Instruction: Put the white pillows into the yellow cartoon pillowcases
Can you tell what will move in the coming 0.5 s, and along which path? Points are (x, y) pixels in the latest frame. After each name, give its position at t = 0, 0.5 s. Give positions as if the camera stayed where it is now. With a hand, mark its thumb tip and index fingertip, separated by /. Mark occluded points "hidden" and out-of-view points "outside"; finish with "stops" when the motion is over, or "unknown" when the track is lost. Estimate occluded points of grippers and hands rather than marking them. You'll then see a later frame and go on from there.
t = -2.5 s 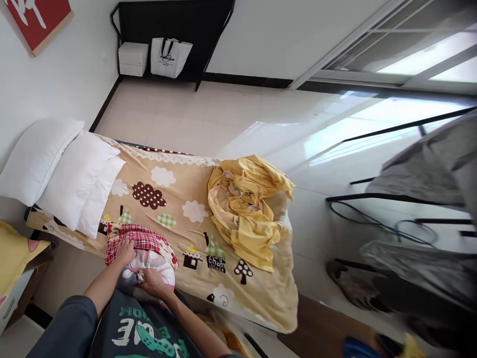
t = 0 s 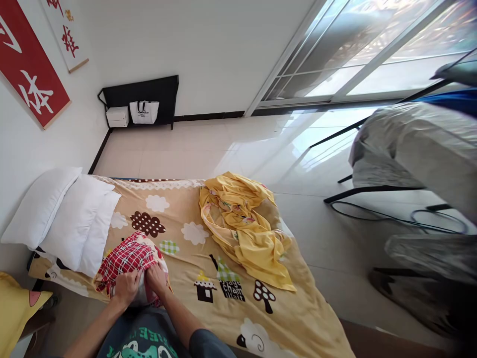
white pillow: (142, 290) (151, 291)
left hand: (136, 271)/(136, 276) (133, 285)/(138, 283)
right hand: (139, 271)/(141, 265) (168, 295)/(162, 275)

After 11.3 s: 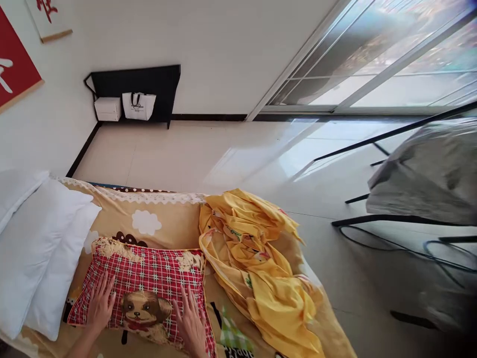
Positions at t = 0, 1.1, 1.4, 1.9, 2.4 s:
red plaid dog-print pillowcase: (142, 291) (151, 284) (154, 283) (148, 286) (149, 289)
left hand: (110, 303)/(112, 288) (124, 268)/(120, 259) (123, 268)/(119, 260) (123, 267)/(119, 258) (121, 265)/(119, 254)

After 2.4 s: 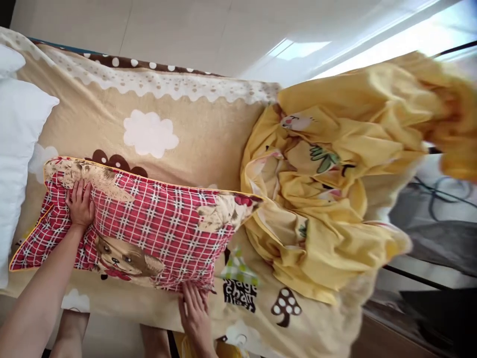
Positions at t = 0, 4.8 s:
right hand: (181, 298)/(180, 281) (239, 263)/(242, 260)

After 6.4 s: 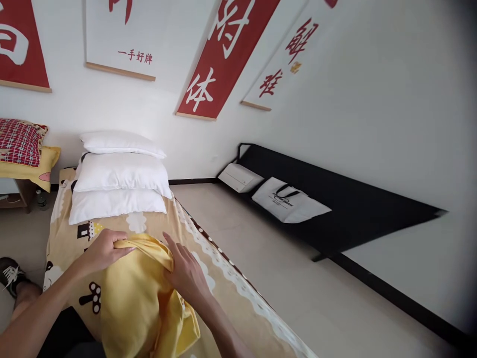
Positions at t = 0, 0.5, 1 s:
yellow cartoon pillowcase: (142, 293) (138, 245) (163, 266)
left hand: (133, 245)/(116, 250) (78, 207)/(82, 211) (61, 206)/(53, 217)

